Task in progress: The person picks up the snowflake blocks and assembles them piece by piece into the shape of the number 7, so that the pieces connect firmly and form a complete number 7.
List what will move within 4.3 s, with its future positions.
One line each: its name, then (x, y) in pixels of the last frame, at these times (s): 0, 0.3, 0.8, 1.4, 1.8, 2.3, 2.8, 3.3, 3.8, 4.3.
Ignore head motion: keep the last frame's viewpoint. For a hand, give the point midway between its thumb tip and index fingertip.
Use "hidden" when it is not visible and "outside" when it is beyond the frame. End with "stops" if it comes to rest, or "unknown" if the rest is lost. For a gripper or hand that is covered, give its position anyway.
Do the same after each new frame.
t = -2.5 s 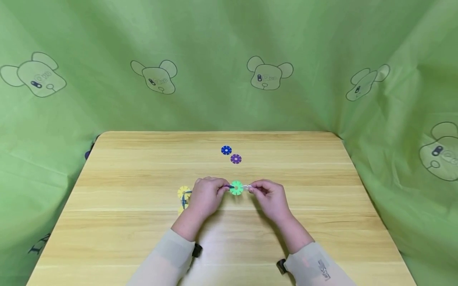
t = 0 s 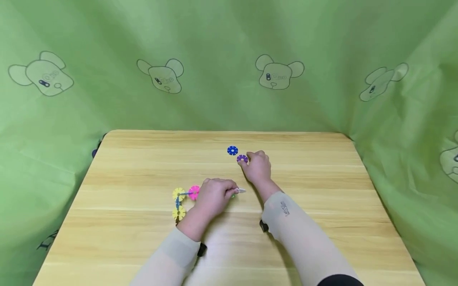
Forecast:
purple snowflake block: (243, 160) (243, 161) (247, 167) (254, 176) (253, 184) (250, 187) (250, 187) stops
right hand: (255, 157) (255, 159) (259, 164) (266, 172) (265, 179) (263, 181) (262, 181) (262, 182) (261, 183) (260, 177)

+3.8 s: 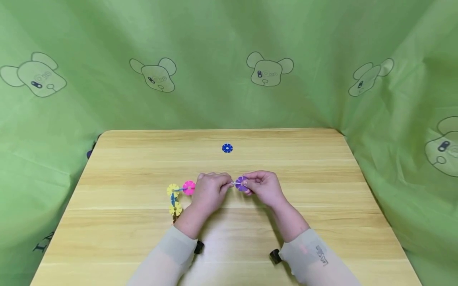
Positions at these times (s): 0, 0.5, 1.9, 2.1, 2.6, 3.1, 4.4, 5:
multicolored snowflake block chain: (189, 188) (187, 187) (179, 188) (180, 189) (179, 187) (180, 187) (183, 186) (182, 184)
purple snowflake block: (242, 184) (240, 184) (231, 182) (232, 182) stops
dark blue snowflake block: (227, 148) (227, 148) (229, 147) (231, 150) (236, 153) (246, 165) (245, 179) (244, 181)
left hand: (245, 181) (244, 181) (235, 180) (236, 180) (236, 179) (236, 178) (238, 177) (240, 179)
right hand: (255, 179) (254, 173) (240, 147) (242, 150) (250, 151) (260, 164) (258, 178) (257, 181)

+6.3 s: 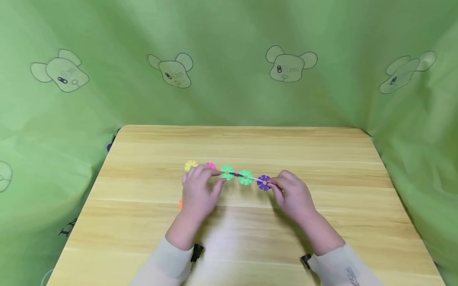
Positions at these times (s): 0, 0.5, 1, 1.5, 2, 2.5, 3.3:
multicolored snowflake block chain: (212, 167) (215, 163) (216, 162) (222, 163) (229, 165) (232, 167) hidden
purple snowflake block: (264, 183) (269, 181) (269, 183) (268, 195) (271, 201) (271, 207) hidden
dark blue snowflake block: (272, 185) (277, 183) (277, 186) (278, 200) (279, 207) (277, 211) hidden
left hand: (233, 175) (205, 183) (203, 182) (206, 175) (211, 176) (214, 176) unknown
right hand: (280, 183) (285, 181) (284, 184) (282, 196) (279, 198) (280, 205) unknown

